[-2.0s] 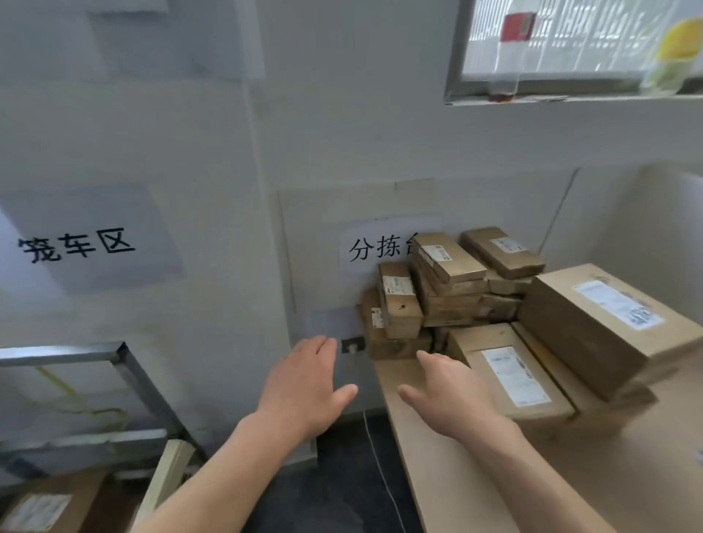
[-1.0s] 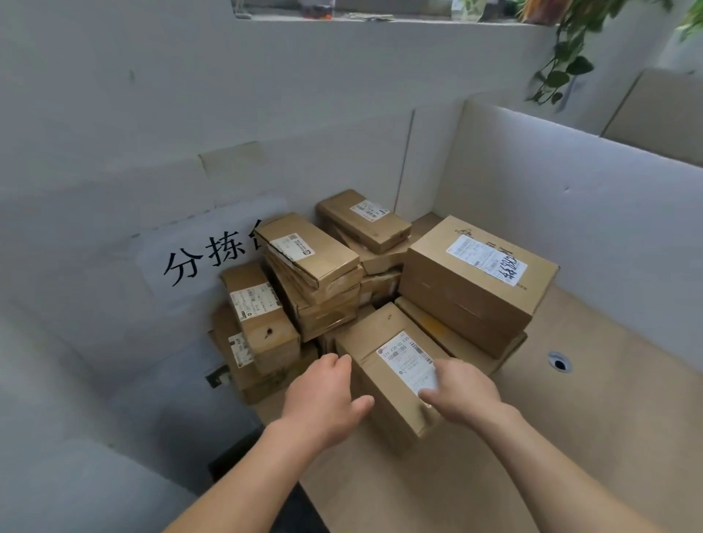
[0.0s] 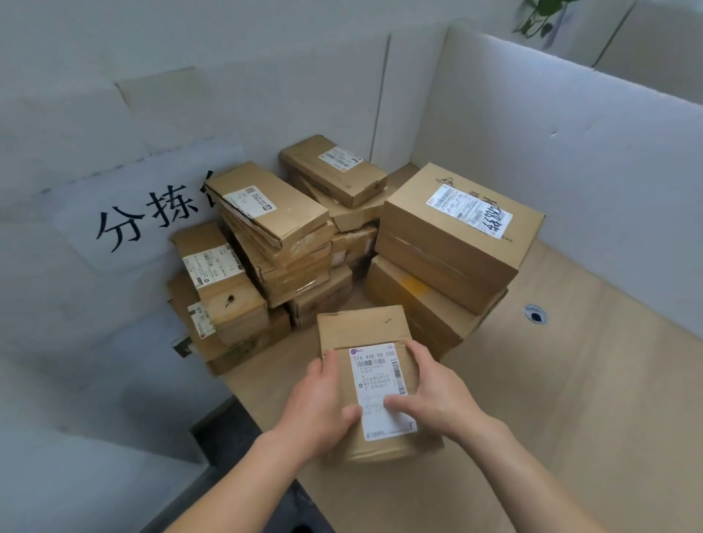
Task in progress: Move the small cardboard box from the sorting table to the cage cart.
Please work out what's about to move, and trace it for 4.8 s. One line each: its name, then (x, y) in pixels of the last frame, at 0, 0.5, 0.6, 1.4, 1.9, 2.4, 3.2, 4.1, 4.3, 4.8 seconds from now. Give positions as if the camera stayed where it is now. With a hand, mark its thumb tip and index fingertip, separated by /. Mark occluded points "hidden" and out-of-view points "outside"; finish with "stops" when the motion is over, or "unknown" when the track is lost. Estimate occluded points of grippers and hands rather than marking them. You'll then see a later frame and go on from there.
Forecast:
small cardboard box with purple-logo label: (373, 385) (377, 420) (367, 430) outside hidden hidden outside outside outside outside
left hand: (369, 401)/(342, 348) (376, 449)/(340, 388) (366, 464)/(319, 400) unknown
right hand: (381, 401)/(405, 336) (392, 446)/(402, 360) (382, 453)/(391, 364) outside unknown

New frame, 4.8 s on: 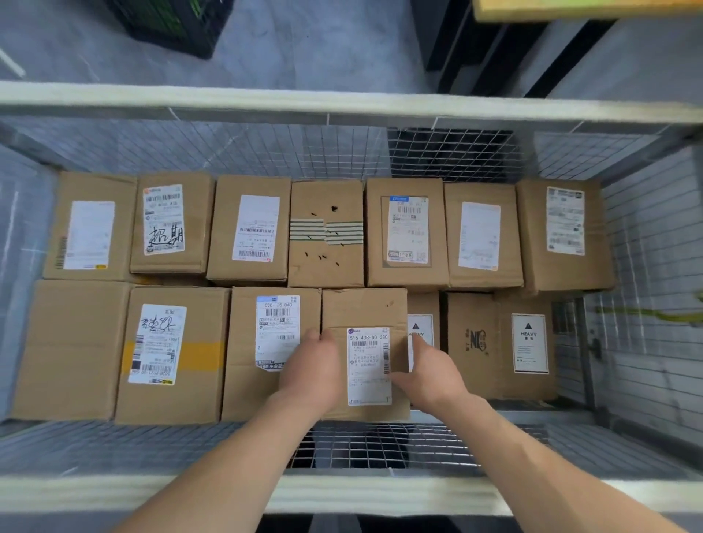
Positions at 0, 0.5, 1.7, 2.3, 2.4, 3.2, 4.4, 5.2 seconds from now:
small cardboard box with purple-logo label: (366, 354) (377, 364) stops
left hand: (328, 368)/(326, 336) (459, 362)/(440, 282) unknown
right hand: (396, 373)/(405, 346) (513, 370)/(542, 343) unknown

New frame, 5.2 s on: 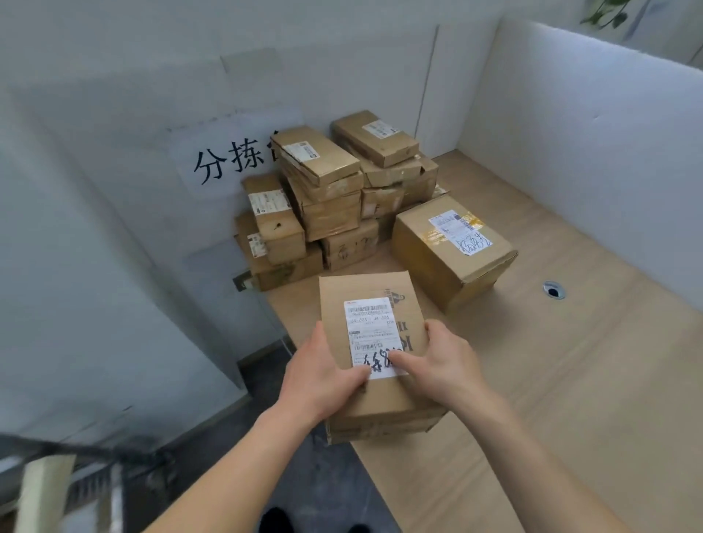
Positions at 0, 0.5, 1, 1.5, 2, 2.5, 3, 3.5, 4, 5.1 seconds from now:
cardboard box with black print and handwritten label: (376, 349) (358, 369) (237, 392) (37, 517) outside outside outside outside outside outside
left hand: (371, 369)/(347, 332) (337, 393)/(322, 358) (190, 435)/(168, 400) outside outside outside outside outside outside outside
right hand: (390, 351)/(414, 335) (360, 378)/(383, 366) (219, 417)/(255, 380) outside/(55, 474) outside outside outside outside outside outside

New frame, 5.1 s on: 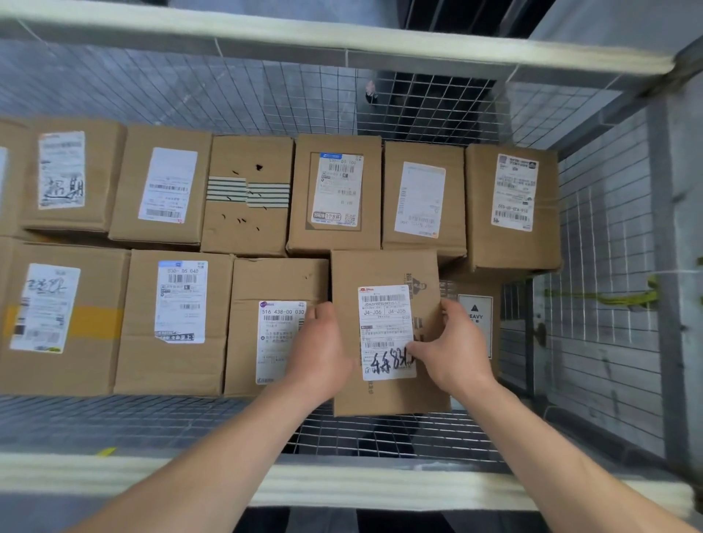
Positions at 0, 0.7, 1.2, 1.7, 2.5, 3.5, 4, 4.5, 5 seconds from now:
cardboard box with black print and handwritten label: (388, 332) (375, 332) (375, 379) stops
left hand: (350, 353)/(335, 312) (316, 342)/(319, 307) (366, 330)/(351, 264) unknown
right hand: (408, 343)/(441, 298) (391, 346)/(421, 302) (398, 342)/(412, 316) outside unknown

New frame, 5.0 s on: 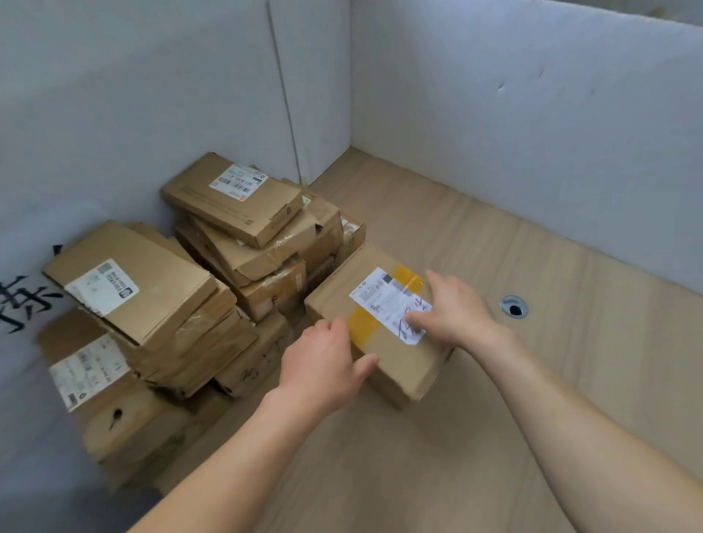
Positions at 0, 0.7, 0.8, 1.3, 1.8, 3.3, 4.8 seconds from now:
cardboard box with yellow tape and handwritten label: (384, 321) (381, 408) (382, 413) (368, 461) outside hidden hidden
left hand: (377, 350)/(345, 327) (348, 450)/(329, 399) (343, 464)/(327, 406) (335, 525)/(309, 466) outside unknown
right hand: (409, 317)/(427, 294) (386, 456)/(408, 409) (386, 467)/(411, 418) (378, 518)/(398, 473) outside unknown

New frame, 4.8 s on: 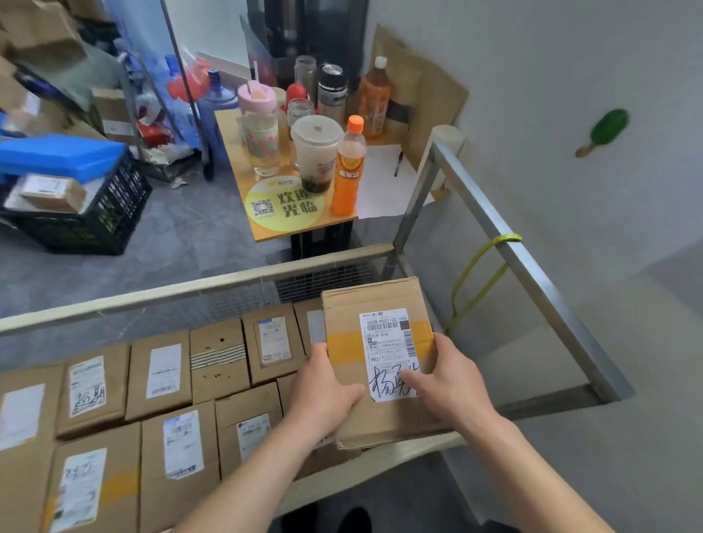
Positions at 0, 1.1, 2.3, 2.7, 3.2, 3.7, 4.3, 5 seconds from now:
cardboard box with yellow tape and handwritten label: (382, 360) (389, 382) (382, 391) (383, 397) stops
left hand: (363, 386)/(338, 352) (378, 406)/(355, 384) (356, 416)/(348, 396) (355, 413)/(342, 394) (362, 382)/(353, 352) (407, 376)/(400, 315) outside/(665, 482) outside
right hand: (403, 370)/(418, 348) (401, 387)/(412, 371) (399, 399)/(403, 375) (399, 405)/(402, 379) (383, 384)/(387, 372) (418, 379)/(434, 368) outside outside

